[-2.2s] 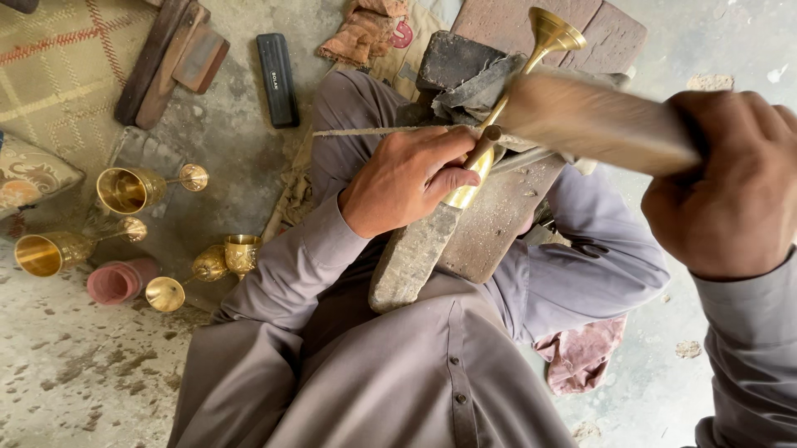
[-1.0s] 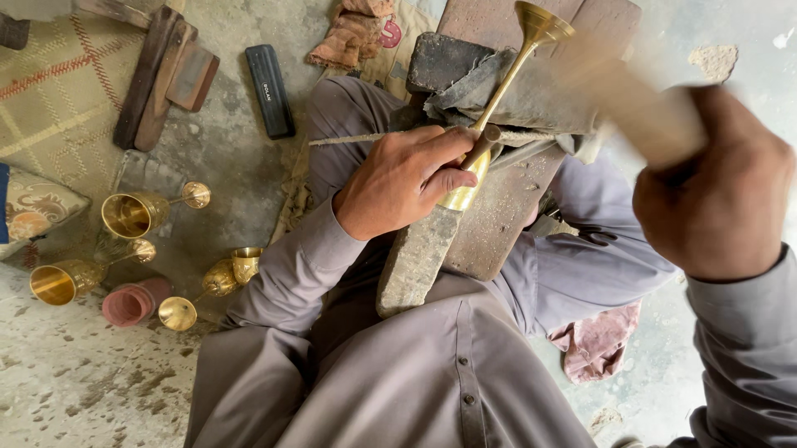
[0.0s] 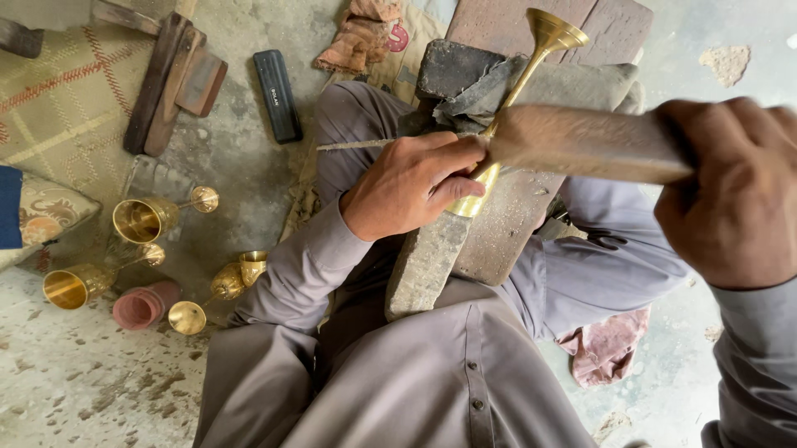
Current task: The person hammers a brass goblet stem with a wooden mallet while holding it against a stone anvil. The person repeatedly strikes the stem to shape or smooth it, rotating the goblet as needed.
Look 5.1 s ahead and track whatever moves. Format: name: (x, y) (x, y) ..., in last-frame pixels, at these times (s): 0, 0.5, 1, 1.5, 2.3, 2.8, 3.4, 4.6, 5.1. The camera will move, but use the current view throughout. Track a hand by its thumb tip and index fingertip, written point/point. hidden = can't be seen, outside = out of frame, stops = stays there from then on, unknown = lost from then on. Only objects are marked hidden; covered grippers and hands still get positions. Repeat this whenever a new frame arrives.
wooden mallet bar: (616, 147) (662, 130) (608, 159) (620, 195) (604, 136) (587, 99) (565, 108) (552, 125) (644, 105)
small metal chisel: (481, 168) (495, 161) (481, 173) (477, 161) (477, 164) (476, 158) (475, 162) (480, 166) (487, 162)
left hand: (493, 191)/(484, 163) (492, 193)/(491, 159) (487, 199)/(481, 171) (481, 186)/(482, 159) (485, 192)/(468, 167) (486, 193)/(472, 166) (484, 194)/(475, 168) (487, 199)/(476, 174) (492, 197)/(482, 173)
right hand: (694, 149)/(674, 119) (683, 165)/(691, 112) (683, 164)/(666, 132) (690, 223)/(684, 173) (668, 158)/(669, 112) (620, 156)/(644, 115) (615, 167)/(632, 121) (594, 178)/(622, 113) (597, 149)/(632, 100)

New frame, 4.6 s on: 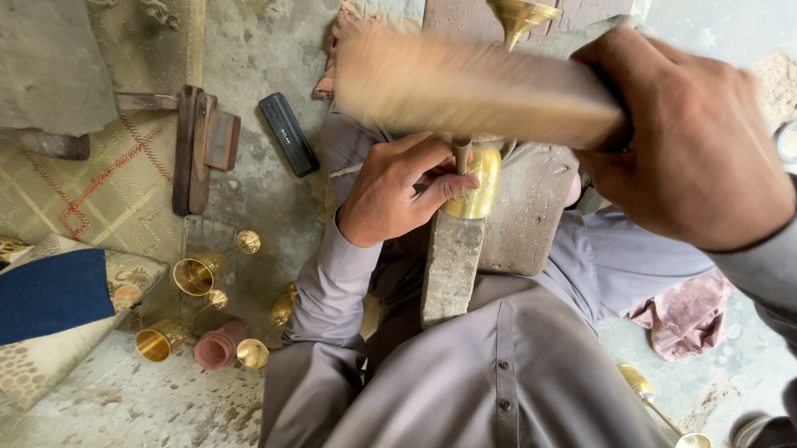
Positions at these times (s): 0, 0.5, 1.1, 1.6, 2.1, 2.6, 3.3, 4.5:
wooden mallet bar: (517, 97) (605, 52) (533, 86) (539, 80) (559, 97) (703, 239) (685, 112) (523, 130)
small metal chisel: (462, 154) (467, 148) (471, 151) (474, 154) (467, 159) (344, 202) (446, 159) (454, 172)
left hand: (476, 185)/(460, 163) (480, 182)/(466, 160) (481, 188)/(469, 159) (479, 187)/(467, 162) (475, 182)/(470, 155) (371, 211)/(358, 198) (459, 192)/(442, 170) (466, 193)/(452, 164)
right hand: (578, 141)/(585, 66) (567, 111)/(592, 51) (595, 118)/(597, 63) (595, 122)/(601, 71) (630, 132)/(647, 103) (645, 268)/(665, 261) (621, 209)/(678, 143) (630, 162)/(625, 102)

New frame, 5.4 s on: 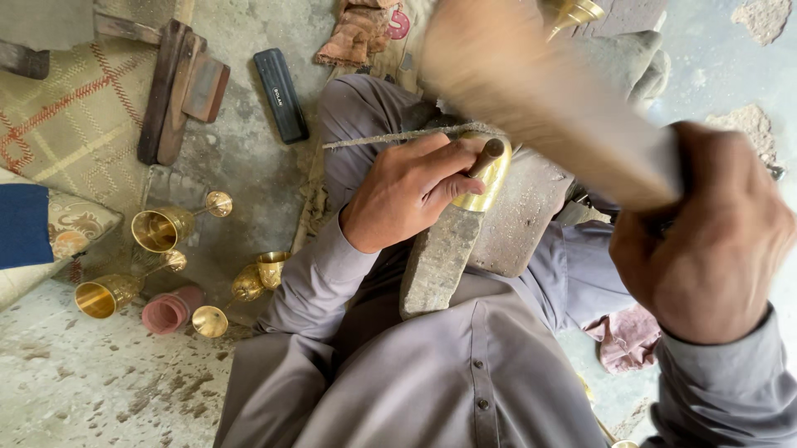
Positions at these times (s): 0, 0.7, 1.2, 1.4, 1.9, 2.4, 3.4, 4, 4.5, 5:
wooden mallet bar: (579, 124) (542, 137) (552, 241) (567, 231) (697, 155) (642, 120) (727, 90) (623, 113) (636, 99) (667, 92)
small metal chisel: (486, 159) (437, 148) (395, 155) (408, 151) (519, 140) (537, 149) (536, 138) (531, 151) (538, 145) (531, 148)
long-stemmed brass goblet: (496, 143) (495, 146) (533, 157) stops
left hand: (480, 189)/(481, 156) (450, 191)/(438, 165) (425, 181)/(406, 159) (449, 183)/(423, 151) (533, 174)/(523, 139) (545, 174)/(534, 139) (541, 174)/(531, 138) (541, 175)/(528, 142) (542, 177)/(534, 143) (533, 178)/(526, 143)
right hand: (666, 190)/(673, 153) (498, 235)/(500, 191) (583, 260)/(598, 235) (588, 265)/(607, 240) (641, 210)/(680, 199) (695, 160)/(744, 120) (678, 158)/(714, 115) (672, 157)/(693, 108) (670, 158)/(708, 115) (665, 159)/(706, 119)

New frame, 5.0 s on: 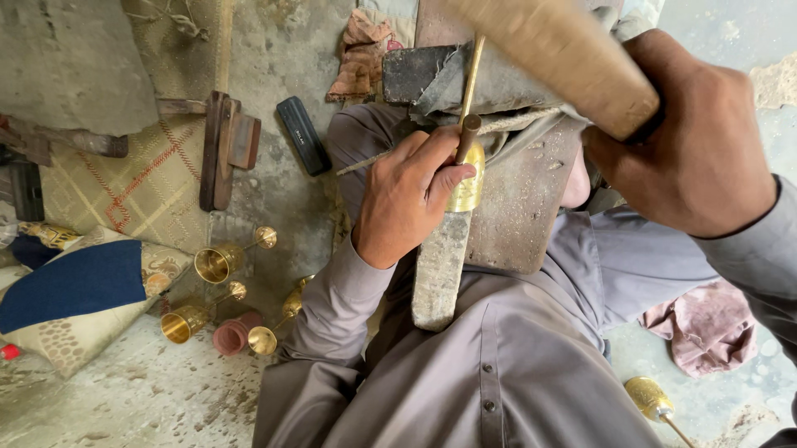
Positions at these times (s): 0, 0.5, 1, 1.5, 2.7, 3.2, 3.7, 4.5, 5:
wooden mallet bar: (573, 60) (568, 58) (538, 94) (530, 96) (522, 93) (553, 58) (530, 108) (559, 94) (543, 108)
small metal chisel: (466, 139) (466, 137) (459, 147) (458, 150) (456, 146) (455, 146) (455, 158) (444, 161) (448, 166)
left hand: (475, 167)/(462, 136) (474, 168)/(461, 137) (472, 168)/(455, 140) (470, 168)/(454, 138) (469, 171)/(451, 143) (468, 174)/(453, 142) (470, 179)/(453, 149) (464, 184)/(445, 170) (467, 180)/(444, 174)
right hand: (595, 123)/(618, 75) (599, 107)/(595, 51) (611, 115)/(610, 72) (611, 106)/(609, 61) (600, 121)/(604, 79) (591, 124)/(608, 86) (599, 130)/(607, 83) (578, 145)/(631, 100) (590, 118)/(608, 91)

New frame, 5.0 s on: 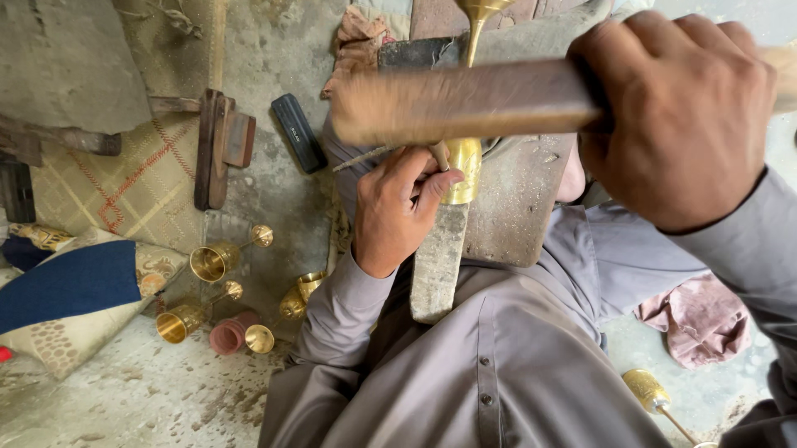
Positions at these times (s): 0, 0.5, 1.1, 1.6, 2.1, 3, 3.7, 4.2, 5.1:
wooden mallet bar: (536, 97) (497, 69) (549, 105) (525, 81) (544, 102) (570, 135) (631, 199) (698, 235) (676, 213)
small metal chisel: (442, 158) (440, 150) (447, 160) (433, 167) (433, 167) (441, 178) (352, 194) (424, 136) (377, 156)
long-stemmed brass goblet: (464, 148) (464, 148) (464, 148) (464, 148) (464, 148) (464, 148) (464, 148) (476, 127) (461, 130)
left hand: (462, 171)/(438, 166) (460, 172)/(440, 158) (467, 176)/(443, 166) (460, 183)/(444, 173) (461, 180)/(441, 175) (461, 186)/(440, 184) (374, 200)/(369, 187) (478, 171)/(438, 115) (406, 164)/(390, 159)
right hand: (583, 107)/(599, 78) (574, 110)/(574, 53) (581, 111)/(588, 83) (597, 127)/(598, 67) (572, 98)/(588, 72) (624, 134)/(635, 117) (630, 222)/(658, 208) (642, 255)/(657, 255) (629, 230)/(645, 235)

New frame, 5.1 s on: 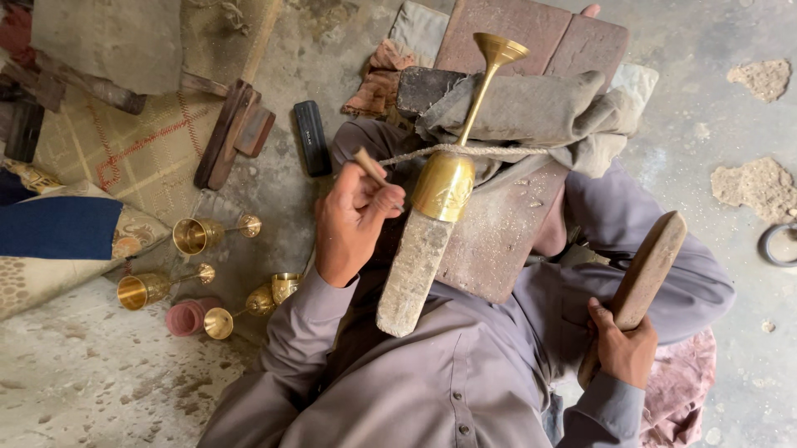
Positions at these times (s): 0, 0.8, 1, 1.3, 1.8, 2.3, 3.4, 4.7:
wooden mallet bar: (638, 289) (595, 119) (522, 131) (519, 154) (523, 139) (530, 156) (516, 161) (706, 184)
small metal chisel: (374, 172) (439, 166) (435, 166) (438, 175) (436, 163) (403, 173) (394, 172) (485, 193)
long-stemmed brass goblet: (456, 156) (456, 156) (456, 156) (456, 156) (456, 156) (454, 165) (453, 164) (482, 159)
left hand: (397, 184)/(384, 178) (448, 195)/(435, 169) (444, 194)/(431, 169) (446, 195)/(427, 178) (447, 191)/(434, 163) (416, 200)/(406, 180) (416, 193)/(404, 176) (496, 207)/(495, 178)
right hand: (593, 296)/(609, 305) (552, 183)/(598, 158) (597, 165)/(603, 130) (599, 182)/(603, 159) (597, 179)/(598, 139) (494, 235)/(485, 186) (449, 216)/(470, 181) (658, 220)/(710, 175)

